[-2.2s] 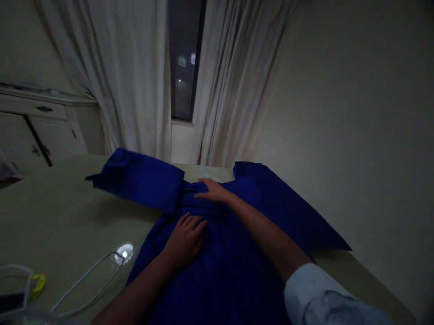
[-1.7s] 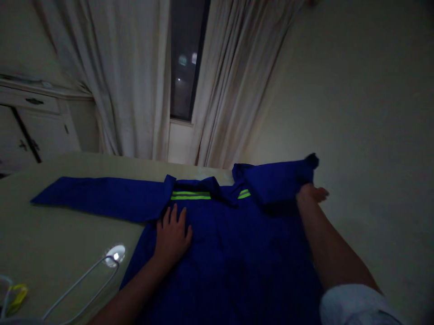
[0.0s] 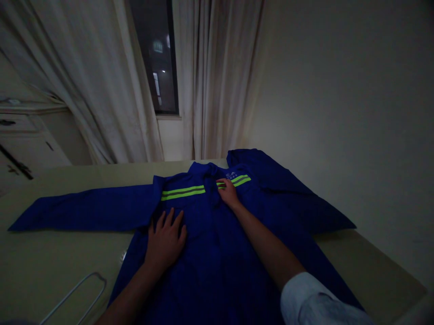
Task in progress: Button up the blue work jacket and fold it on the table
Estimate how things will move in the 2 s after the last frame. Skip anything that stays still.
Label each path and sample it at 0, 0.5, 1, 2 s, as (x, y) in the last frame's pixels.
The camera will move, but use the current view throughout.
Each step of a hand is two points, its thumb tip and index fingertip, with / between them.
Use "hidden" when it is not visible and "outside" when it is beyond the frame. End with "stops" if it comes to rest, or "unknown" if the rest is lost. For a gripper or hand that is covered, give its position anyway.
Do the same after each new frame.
blue work jacket with neon stripes: (214, 239) (219, 244) (217, 263) (218, 297)
left hand: (182, 226)/(182, 213) (183, 226)/(182, 213) (183, 226)/(181, 213) outside
right hand: (220, 191)/(212, 182) (233, 190)/(224, 186) (242, 298)/(239, 270) outside

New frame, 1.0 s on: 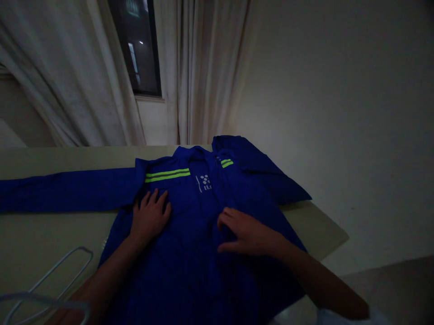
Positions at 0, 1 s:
blue work jacket with neon stripes: (200, 230) (200, 253)
left hand: (168, 203)/(166, 193) outside/(229, 314)
right hand: (219, 251)/(218, 232) outside/(240, 310)

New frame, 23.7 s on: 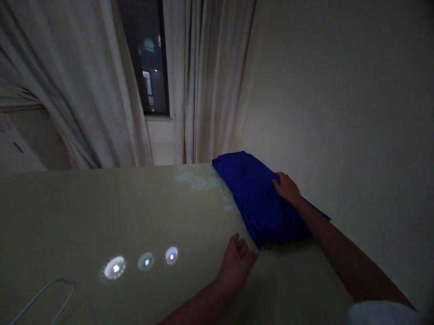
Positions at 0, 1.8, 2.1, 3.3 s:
blue work jacket with neon stripes: (264, 199) (203, 238) (203, 237) hidden
folded blue work trousers: hidden (142, 238) (138, 246) hidden
right hand: (273, 180)/(274, 173) (266, 189)/(274, 183) (256, 195)/(262, 190) (208, 206)/(210, 204)

